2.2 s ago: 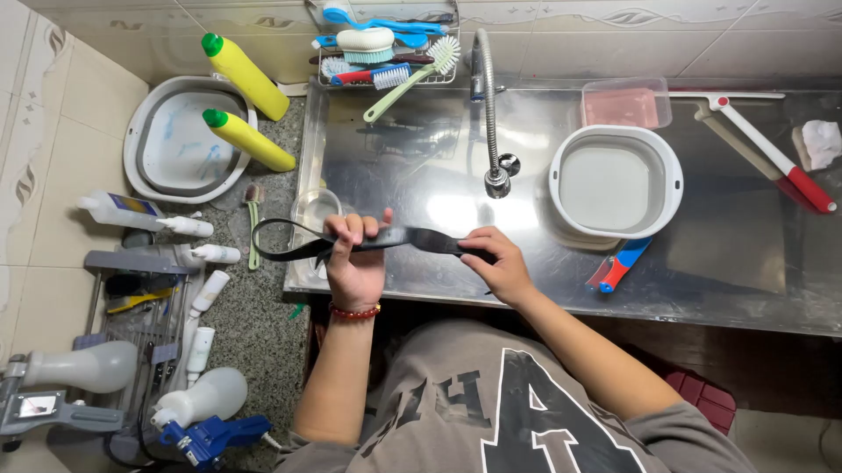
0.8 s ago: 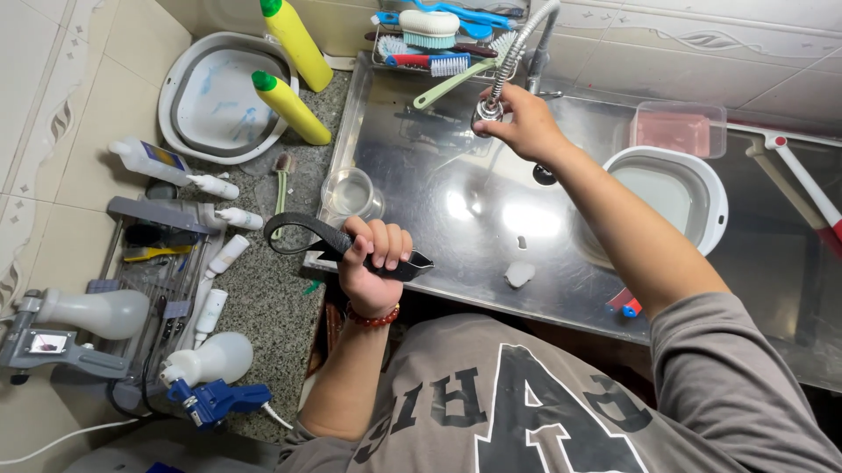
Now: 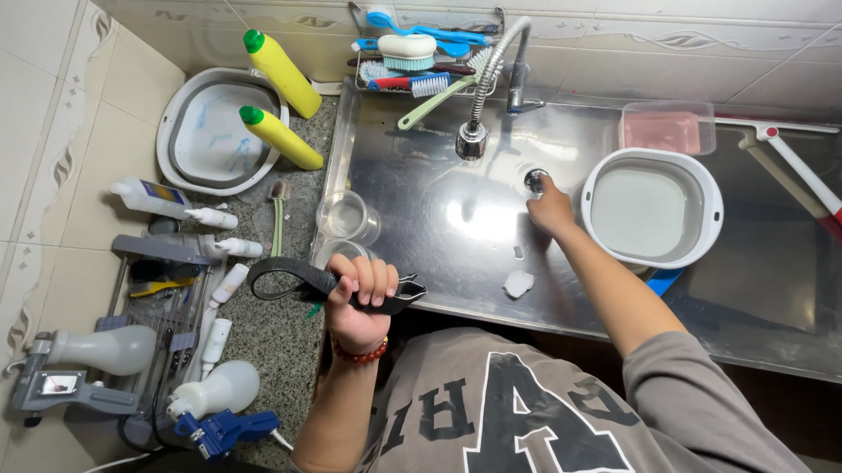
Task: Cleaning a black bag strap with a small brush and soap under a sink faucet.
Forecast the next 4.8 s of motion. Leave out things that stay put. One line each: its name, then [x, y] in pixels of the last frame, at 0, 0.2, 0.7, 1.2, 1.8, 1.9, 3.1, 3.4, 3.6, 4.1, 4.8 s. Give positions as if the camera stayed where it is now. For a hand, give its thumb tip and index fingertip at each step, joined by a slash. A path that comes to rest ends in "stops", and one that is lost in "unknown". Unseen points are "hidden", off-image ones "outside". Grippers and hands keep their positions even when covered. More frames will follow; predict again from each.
black bag strap: [331, 282] [338, 271] [390, 232] [421, 226] [414, 227] [416, 226] [438, 263] [410, 272] [390, 295] [388, 327] [383, 303]
large blue and red scrub brush: [663, 281] [663, 281] [663, 281] [663, 281] [663, 281] [663, 281] [663, 281] [663, 281] [663, 281] [663, 281] [666, 299]
left hand: [342, 282]/[351, 290] [349, 267]/[360, 276] [383, 220]/[405, 236] [391, 195]/[422, 204] [394, 221]/[406, 191] [389, 218]/[408, 196] [410, 257]/[406, 220] [418, 292]/[422, 260] [385, 326]/[384, 272] [393, 348]/[398, 325] [388, 315]/[399, 299]
right hand: [533, 203]/[544, 173] [566, 177]/[569, 183] [522, 242]/[531, 247] [518, 165]/[512, 153] [469, 257]/[459, 231] [476, 254]/[464, 228] [477, 244]/[465, 245] [451, 295]/[444, 262] [447, 323]/[439, 291] [459, 352]/[438, 316] [648, 294]/[684, 287]

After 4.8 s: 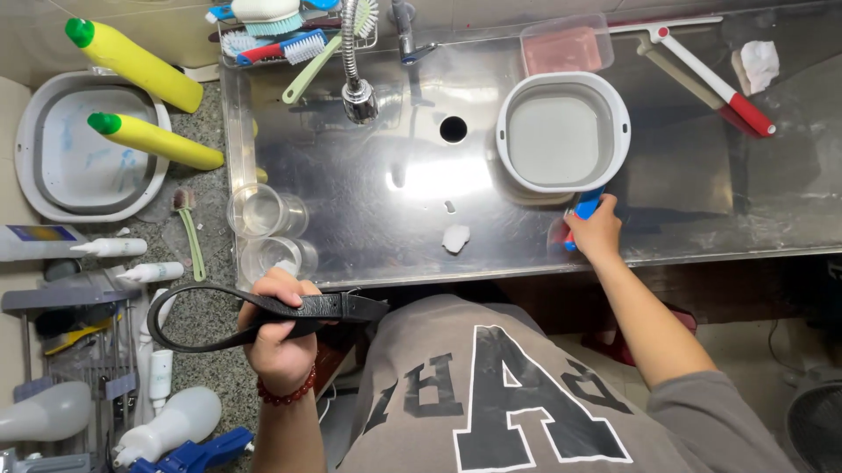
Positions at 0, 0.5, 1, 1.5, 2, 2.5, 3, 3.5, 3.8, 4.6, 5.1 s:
black bag strap: [276, 310] [237, 318] [188, 355] [178, 382] [165, 368] [170, 352] [181, 351] stops
large blue and red scrub brush: [581, 217] [534, 217] [589, 201] [355, 225] stops
small blue and red brush: [282, 51] [282, 51] [282, 51] [282, 51] [285, 35] [304, 130] [304, 93] [405, 106] [423, 81] [375, 136] [390, 150]
light green round-head dish brush: [326, 54] [326, 54] [326, 54] [326, 54] [326, 54] [326, 54] [290, 40] [284, 48] stops
chrome faucet lever: [422, 51] [422, 51] [422, 51] [422, 51] [422, 51] [422, 51] [422, 51] [422, 51] [403, 56] [377, 53] [377, 53]
left hand: [286, 320]/[294, 300] [245, 327]/[250, 305] [195, 363]/[194, 341] [193, 386]/[193, 364] [178, 371]/[182, 352] [181, 356]/[189, 340] [193, 355]/[201, 338] [198, 360]/[206, 344] [208, 361]/[211, 344] stops
right hand: [568, 215]/[599, 200] [544, 230]/[542, 213] [583, 223]/[600, 197] [264, 149]/[256, 122] [244, 56]/[242, 51] [266, 141]/[267, 134] [260, 98]/[263, 85] [377, 109]/[391, 105] [396, 44]/[403, 35] [380, 90]/[374, 117] [395, 130]/[392, 140]

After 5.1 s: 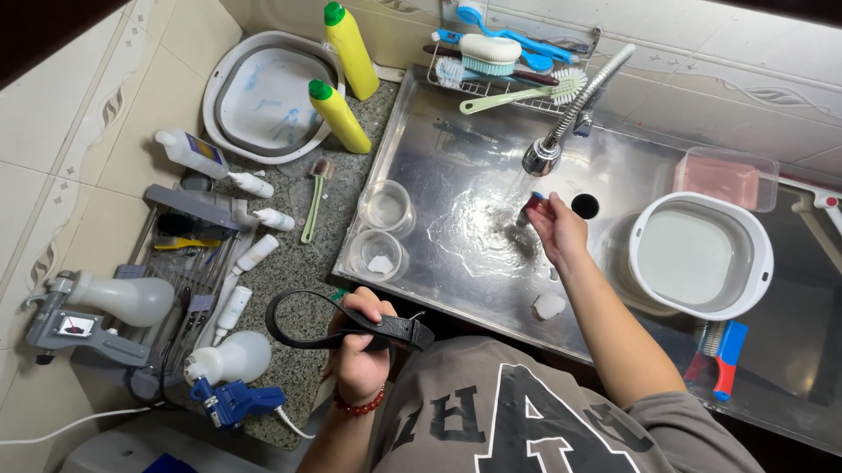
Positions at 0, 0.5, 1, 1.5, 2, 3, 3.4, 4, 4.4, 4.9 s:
black bag strap: [353, 322] [349, 327] [341, 330] [344, 324] [352, 320] [358, 319] [359, 323] [361, 319] [369, 318] [397, 292]
small blue and red brush: [533, 208] [511, 226] [513, 210] [520, 212] [521, 209] [525, 217] [542, 204] [599, 153] [627, 175] [611, 236]
chrome faucet lever: [583, 127] [583, 127] [583, 127] [583, 127] [583, 127] [583, 127] [583, 127] [597, 125] [601, 140] [601, 140]
left hand: [367, 335]/[373, 318] [361, 339]/[369, 323] [357, 342]/[363, 326] [360, 336]/[366, 322] [365, 334]/[372, 317] [371, 333]/[380, 317] [369, 334]/[376, 318] [371, 331]/[378, 315] [384, 332]/[390, 315] [409, 308]/[419, 285]
right hand: [555, 195]/[546, 202] [522, 247]/[524, 235] [520, 174]/[508, 172] [510, 185]/[510, 184] [518, 172]/[508, 174] [521, 168]/[515, 192] [515, 190]/[519, 173] [587, 167]/[598, 128] [613, 179]/[607, 161] [599, 250]/[608, 221]

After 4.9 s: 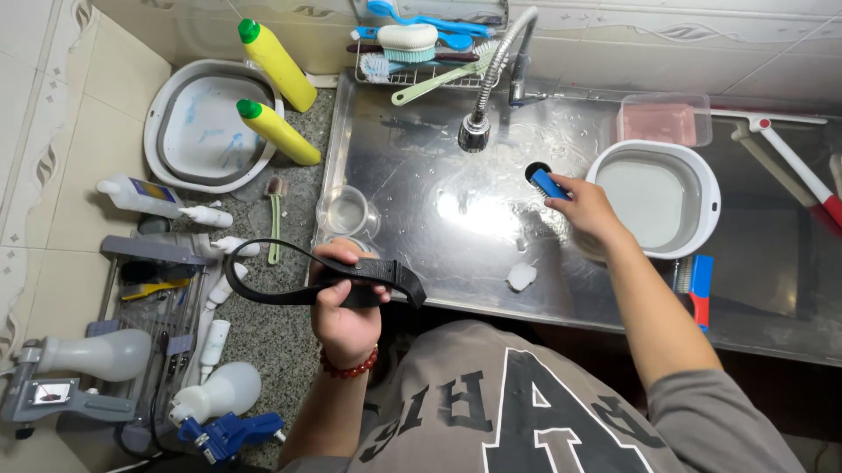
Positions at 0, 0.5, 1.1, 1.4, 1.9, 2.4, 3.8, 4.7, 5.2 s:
black bag strap: [329, 272] [363, 260] [370, 257] [370, 264] [376, 254] [444, 227] [657, 271] [631, 284] [504, 245]
small blue and red brush: [554, 188] [571, 204] [524, 277] [514, 259] [627, 286] [522, 255] outside outside [657, 294]
left hand: [343, 285]/[350, 262] [379, 266]/[387, 241] [388, 265]/[390, 240] [390, 273]/[393, 250] [395, 264]/[397, 241] [465, 237]/[477, 220] [458, 239]/[460, 233] [450, 261]/[450, 248] [361, 215]/[356, 210]
right hand: [547, 204]/[551, 176] [563, 220]/[567, 192] [523, 291]/[530, 273] [517, 268]/[524, 247] [625, 300]/[630, 276] [495, 280]/[503, 231] [830, 327]/outside [809, 336]/[823, 324] [650, 310]/[648, 284]

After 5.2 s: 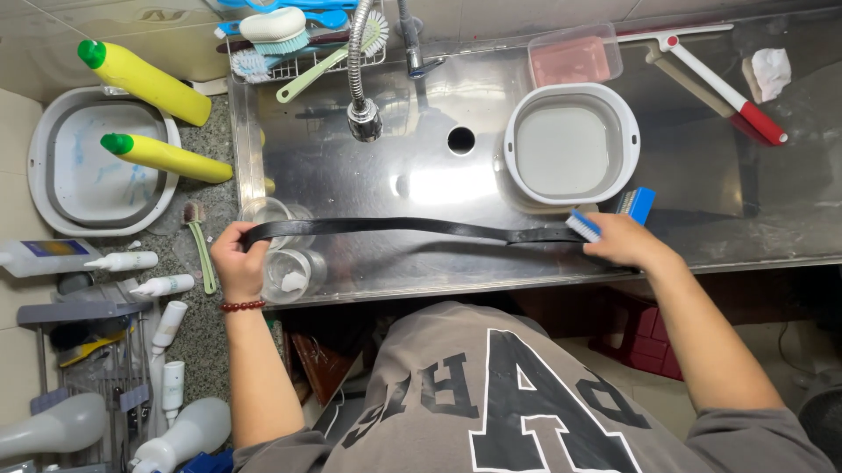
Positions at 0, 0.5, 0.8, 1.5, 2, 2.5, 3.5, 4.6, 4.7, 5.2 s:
black bag strap: [428, 225] [510, 235] [540, 235] [535, 239] [539, 238] [532, 239] [492, 245] [481, 242] stops
small blue and red brush: [592, 231] [637, 228] [673, 223] [673, 217] [562, 152] [572, 141] [347, 268] [362, 265] [364, 261] [353, 267]
left hand: [268, 235]/[262, 231] [345, 249]/[340, 237] [378, 266]/[383, 248] [364, 260]/[367, 246] [363, 265]/[365, 245] [354, 273]/[354, 257] [332, 274]/[333, 263] [325, 268]/[326, 261] stops
right hand: [587, 249]/[582, 222] [645, 241]/[640, 221] [682, 236]/[680, 224] [661, 238]/[677, 208] [570, 159]/[566, 147] [573, 159]/[575, 134] [356, 274]/[349, 262] [371, 269]/[362, 258] [373, 266]/[364, 254] [363, 273]/[353, 262]

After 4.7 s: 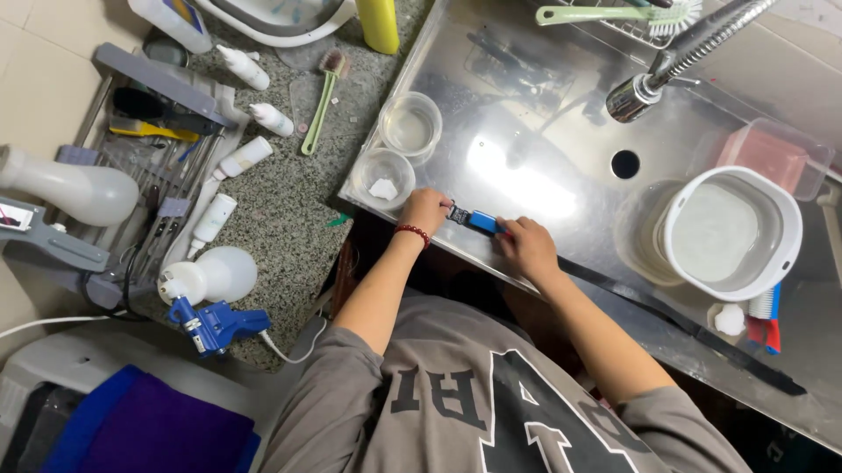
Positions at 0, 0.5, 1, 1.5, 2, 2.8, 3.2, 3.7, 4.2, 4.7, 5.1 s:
black bag strap: [618, 289] [618, 289] [624, 289] [624, 288] [631, 286] [635, 307] [635, 303] [656, 313] [641, 309] [630, 302] [637, 301]
small blue and red brush: [493, 226] [479, 224] [479, 221] [477, 221] [475, 220] [487, 233] [566, 273] [593, 285] [571, 274] [495, 221] [498, 222]
left hand: [446, 204]/[449, 198] [445, 204]/[448, 199] [446, 206]/[443, 194] [445, 204]/[450, 198] [448, 207]/[451, 201] [448, 208]/[450, 203] [445, 207]/[447, 202] [446, 206]/[447, 201] [445, 208]/[447, 201] [460, 204]/[463, 194] [478, 201]/[481, 198]
right hand: [499, 236]/[498, 220] [485, 236]/[482, 220] [485, 232]/[484, 217] [483, 233]/[483, 219] [480, 230]/[483, 217] [492, 243]/[493, 230] [566, 284]/[572, 270] [588, 291]/[592, 279] [563, 279]/[568, 266] [488, 230]/[496, 221] [504, 226]/[510, 216]

